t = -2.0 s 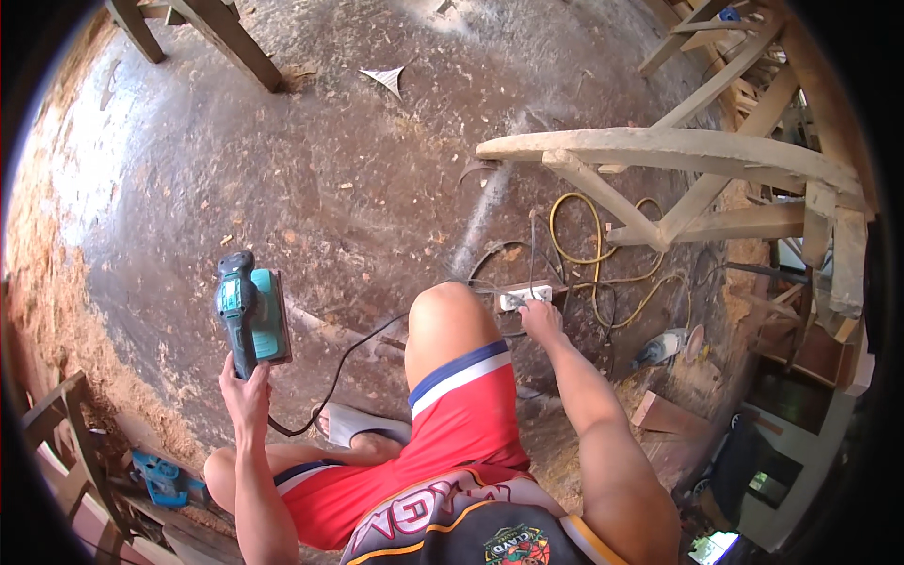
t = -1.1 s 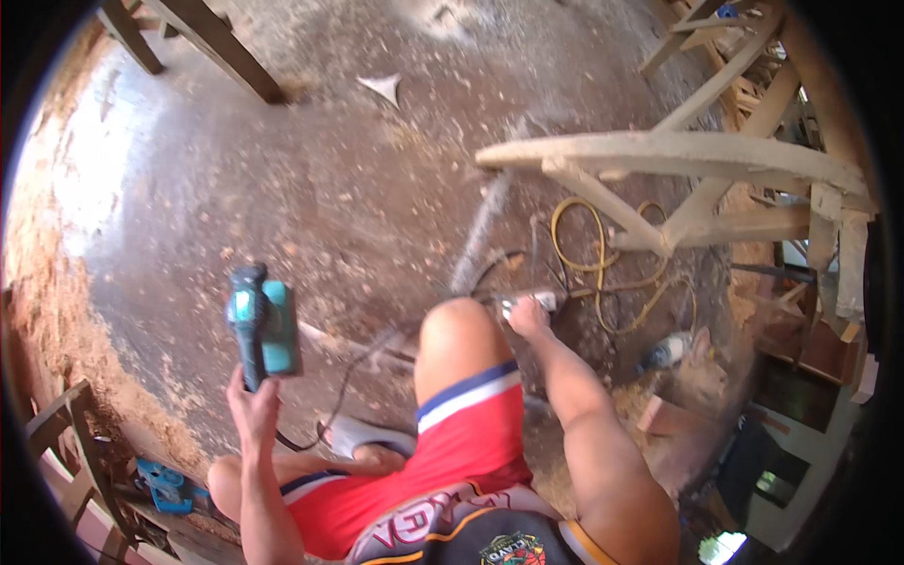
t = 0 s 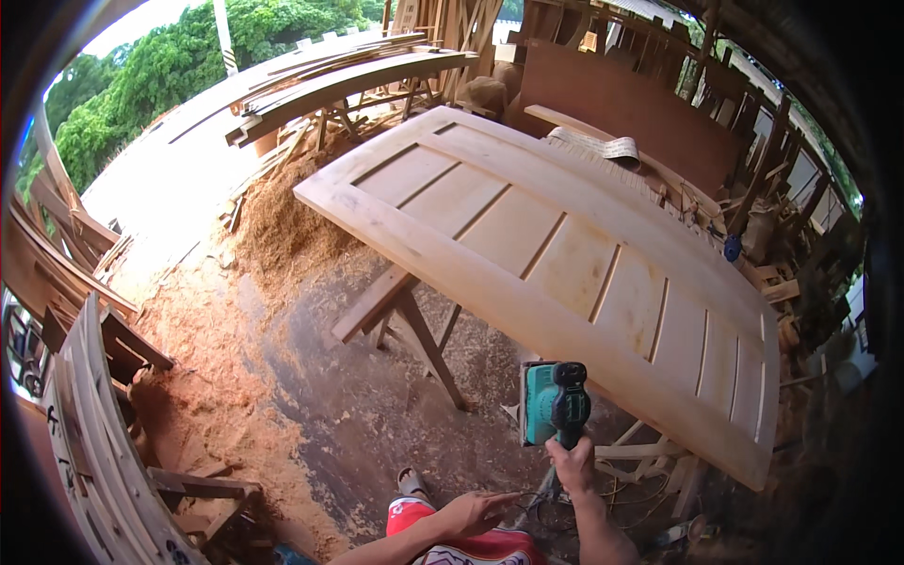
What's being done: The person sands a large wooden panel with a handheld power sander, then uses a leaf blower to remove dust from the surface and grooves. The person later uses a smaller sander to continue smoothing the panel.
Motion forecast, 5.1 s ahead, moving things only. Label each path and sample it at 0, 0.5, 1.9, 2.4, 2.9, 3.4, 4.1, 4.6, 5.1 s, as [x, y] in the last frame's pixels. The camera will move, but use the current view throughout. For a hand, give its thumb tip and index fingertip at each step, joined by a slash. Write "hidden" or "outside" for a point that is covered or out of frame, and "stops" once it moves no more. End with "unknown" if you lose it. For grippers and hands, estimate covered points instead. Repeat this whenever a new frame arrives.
teal and black corded power sander: [557, 404] [512, 340] [425, 183] [424, 188] [416, 182] [397, 172] [383, 172] [397, 174] [391, 171]
left hand: [500, 520]/[515, 491] [387, 384]/[396, 365] [433, 160]/[431, 172] [426, 166]/[422, 179] [416, 162]/[412, 175] [396, 156]/[392, 168] [383, 157]/[379, 169] [396, 157]/[392, 169] [390, 154]/[385, 167]
right hand: [551, 444]/[554, 442] [514, 379]/[523, 375] [433, 188]/[446, 179] [432, 186]/[458, 205] [420, 179]/[447, 199] [397, 169]/[422, 186] [382, 170]/[408, 184] [397, 172]/[422, 185] [391, 169]/[414, 184]

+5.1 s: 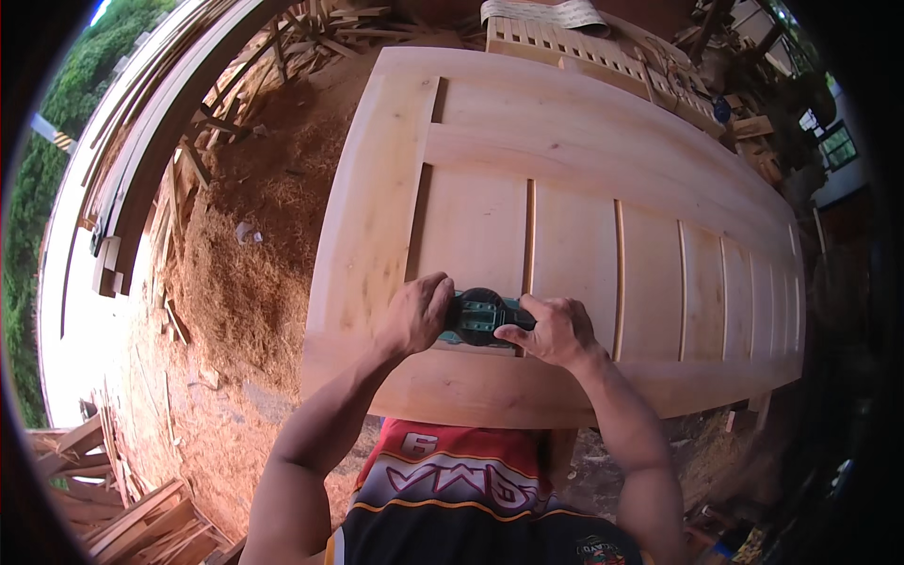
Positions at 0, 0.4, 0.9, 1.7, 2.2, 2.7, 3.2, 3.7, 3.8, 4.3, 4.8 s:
teal and black corded power sander: [479, 316] [511, 227] [559, 233] [509, 191] [488, 207] [481, 253] [515, 220] [481, 291] [471, 294] [505, 316] [473, 293]
left hand: [448, 276]/[442, 294] [489, 187]/[481, 196] [538, 200]/[529, 207] [487, 153]/[481, 167] [464, 169]/[456, 191] [460, 207]/[453, 227] [500, 185]/[494, 190] [457, 269]/[449, 279] [449, 269]/[443, 278] [484, 299]/[477, 301] [450, 267]/[445, 275]
right hand: [495, 330]/[528, 314] [546, 208]/[560, 223] [588, 219]/[599, 233] [532, 181]/[561, 192] [509, 203]/[542, 208] [502, 269]/[507, 219] [526, 239]/[535, 185] [500, 318]/[492, 258] [494, 318]/[485, 258] [523, 348]/[519, 283] [490, 320]/[489, 258]

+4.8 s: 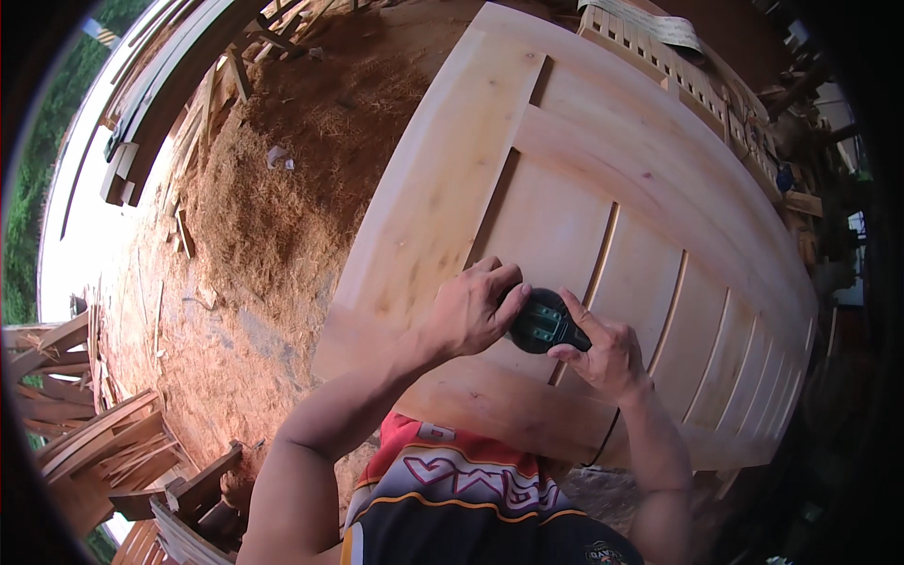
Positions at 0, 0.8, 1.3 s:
teal and black corded power sander: [538, 321] [575, 185] [619, 210]
left hand: [525, 287]/[512, 290] [572, 141]/[554, 151] [620, 165]/[596, 174]
right hand: [547, 354]/[564, 285] [597, 199]/[604, 154] [640, 215]/[641, 197]

